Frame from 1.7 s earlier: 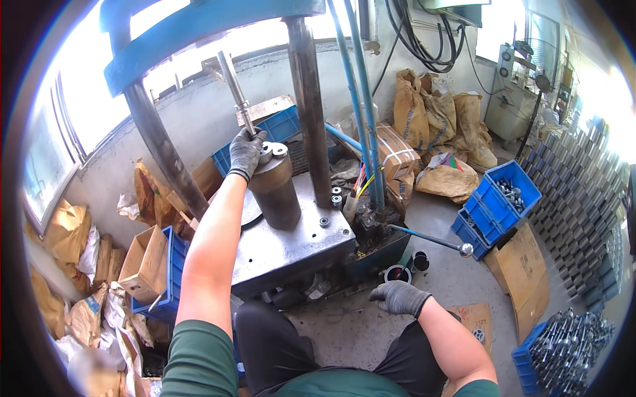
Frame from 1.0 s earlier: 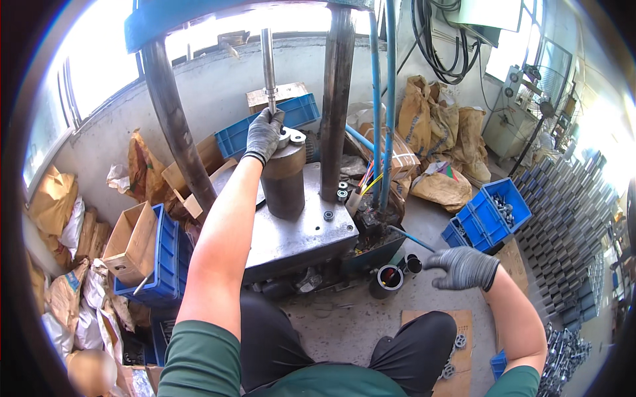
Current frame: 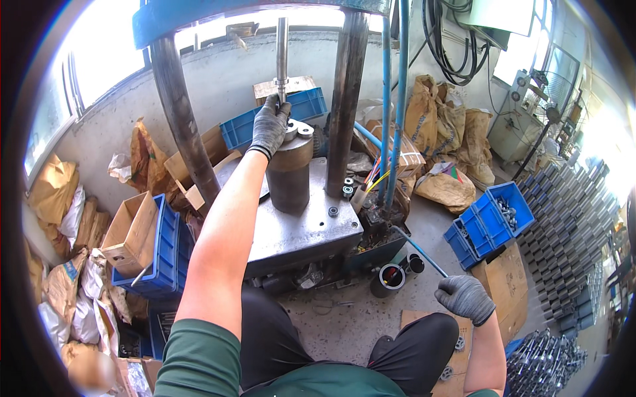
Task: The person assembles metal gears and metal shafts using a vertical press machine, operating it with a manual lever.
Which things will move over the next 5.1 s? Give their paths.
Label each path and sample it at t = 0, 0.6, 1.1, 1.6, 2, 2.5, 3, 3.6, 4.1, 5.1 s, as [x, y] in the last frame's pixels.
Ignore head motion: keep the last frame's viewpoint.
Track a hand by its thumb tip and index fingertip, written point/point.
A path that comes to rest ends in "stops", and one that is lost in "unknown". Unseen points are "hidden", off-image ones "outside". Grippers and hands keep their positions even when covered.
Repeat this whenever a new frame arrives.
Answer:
steel pressing sleeve tube: [282, 49] [282, 48] [281, 53] [283, 54] [283, 57] [282, 60] stops
blue press lever with ball knob: [426, 257] [426, 256] [425, 248] [437, 210] [426, 258] [429, 257] [426, 248] [426, 250] [426, 249] [438, 197]
left hand: [288, 105]/[282, 99] [288, 105]/[283, 100] [287, 105]/[284, 102] [289, 104]/[288, 104] [289, 103]/[288, 105] [289, 105]/[288, 104] [283, 100]/[287, 103] [284, 104]/[287, 107] [284, 104]/[286, 106] [275, 95]/[280, 101]
right hand: [438, 293]/[444, 293] [438, 298]/[446, 295] [446, 279]/[444, 276] [470, 169]/[469, 152] [443, 303]/[439, 298] [447, 298]/[441, 294] [446, 283]/[441, 275] [447, 285]/[441, 278] [452, 280]/[443, 272] [454, 140]/[463, 149]

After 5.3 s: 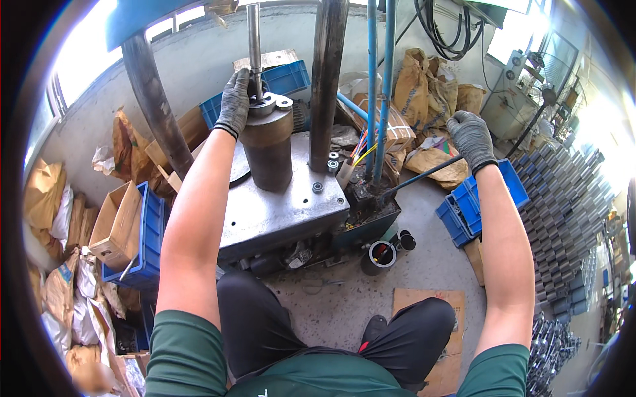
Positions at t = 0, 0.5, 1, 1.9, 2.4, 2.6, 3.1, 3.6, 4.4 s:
steel shaft with thick metal hub: [261, 102] [263, 101] [263, 101] [263, 101] [263, 101] [260, 101] [264, 103] [260, 90] [271, 75]
steel pressing sleeve tube: [254, 37] [257, 36] [257, 36] [257, 36] [258, 36] [253, 37] [257, 37] [254, 36] [217, 28]
blue press lever with ball knob: [428, 173] [434, 175] [437, 189] [438, 221] stops
small metal bearing ring: [317, 187] [317, 187] [315, 188] [338, 249] [368, 233] [363, 230] [308, 135] [279, 101] [284, 97]
left hand: [248, 70]/[256, 73] [268, 91]/[274, 84] [329, 208]/[320, 188] [334, 241]/[341, 244] [251, 60]/[247, 62] [254, 57]/[257, 65] [263, 64]/[268, 79] [262, 65]/[266, 78] [238, 44]/[252, 55]
right hand: [451, 118]/[454, 121] [452, 127]/[454, 131] [462, 146]/[464, 150] [334, 264]/[336, 244] [364, 239]/[366, 231] [361, 237]/[362, 227] [309, 141]/[312, 134] [282, 105]/[286, 101] [282, 105]/[289, 93]

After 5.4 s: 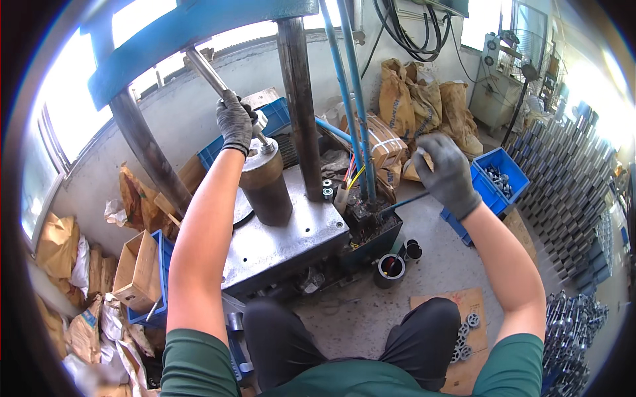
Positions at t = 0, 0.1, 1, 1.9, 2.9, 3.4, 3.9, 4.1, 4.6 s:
steel pressing sleeve tube: [209, 74] [209, 74] [238, 58] [239, 56] [238, 56] [238, 56] [238, 61] [241, 64] [237, 70]
blue press lever with ball knob: [418, 197] [409, 189] [416, 213] [408, 236] [410, 233] [409, 232] [409, 207] [414, 190] [411, 214]
left hand: [225, 88]/[237, 99] [224, 88]/[236, 100] [244, 77]/[254, 92] stops
right hand: [416, 159]/[421, 152] [403, 138]/[412, 116] [425, 188]/[433, 188] [434, 267]/[429, 265] [437, 266]/[433, 263] [436, 265]/[430, 262] [435, 167]/[433, 163] [433, 132]/[434, 128] [443, 181]/[438, 166]

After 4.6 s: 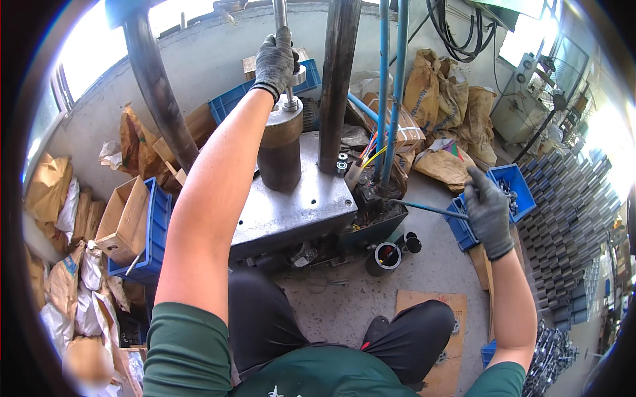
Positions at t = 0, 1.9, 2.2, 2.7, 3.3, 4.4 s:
steel pressing sleeve tube: [280, 16] [286, 5] [287, 4] [286, 4] [287, 7] [289, 9]
blue press lever with ball knob: [432, 209] [422, 230] [425, 238] stops
right hand: [471, 185]/[470, 168] [446, 265]/[439, 255] [443, 282]/[438, 276] [446, 270]/[440, 264] [443, 280]/[439, 274] [447, 280]/[440, 274]

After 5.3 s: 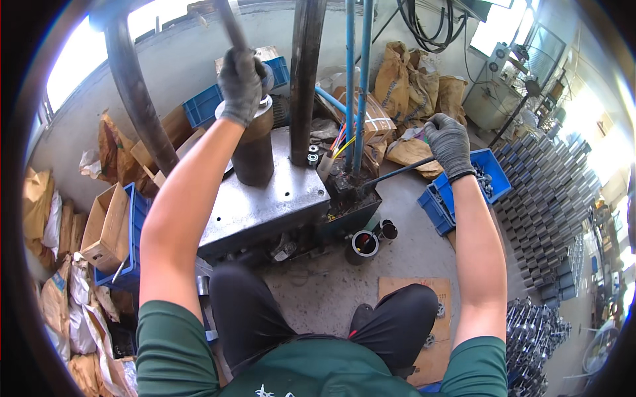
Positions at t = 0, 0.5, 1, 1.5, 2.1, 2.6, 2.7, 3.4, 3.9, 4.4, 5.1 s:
steel shaft with thick metal hub: [257, 78] [295, 231] [271, 224] [309, 285] [355, 246] [495, 381] outside outside outside outside outside
steel pressing sleeve tube: [232, 25] [253, 191] [246, 191] hidden hidden hidden hidden hidden hidden hidden hidden
blue press lever with ball knob: [407, 168] [405, 202] [407, 207] stops
small metal bearing ring: [298, 208] [314, 248] [281, 249] hidden hidden hidden hidden hidden hidden hidden hidden
left hand: [244, 48]/[257, 57] [258, 195]/[280, 204] [273, 229]/[271, 214] [313, 252]/[318, 249] [347, 237]/[354, 242] [351, 263]/[352, 261] [353, 265]/[354, 265] [340, 271]/[342, 266] [337, 272]/[340, 270] stops
right hand: [428, 122]/[431, 124] [437, 191]/[437, 189] [381, 240]/[397, 228] [310, 267]/[300, 269] [365, 254]/[364, 252] [487, 374]/[495, 366] outside outside outside outside [494, 353]/[499, 351]

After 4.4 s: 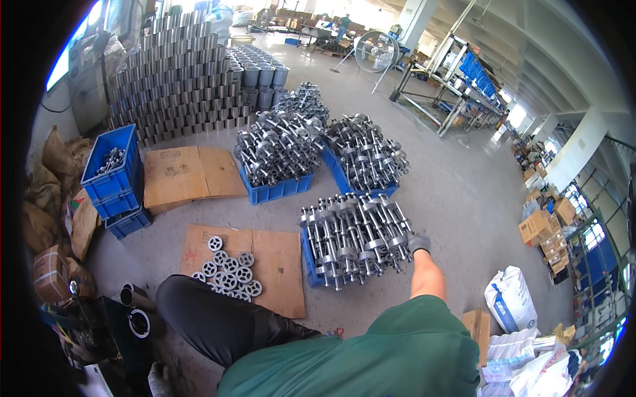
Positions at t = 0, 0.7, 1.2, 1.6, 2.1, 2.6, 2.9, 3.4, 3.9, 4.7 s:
left hand: [164, 368]/[163, 364] [159, 373]/[156, 368] [160, 379]/[157, 377] [155, 389]/[147, 385] outside unknown
right hand: [411, 232]/[422, 232] [267, 192]/[270, 182] [134, 325]/[135, 327] [138, 333]/[136, 340] [111, 316]/[108, 329] [122, 317]/[123, 320] [127, 321]/[126, 322] [131, 321]/[131, 323] [126, 309]/[125, 311] outside

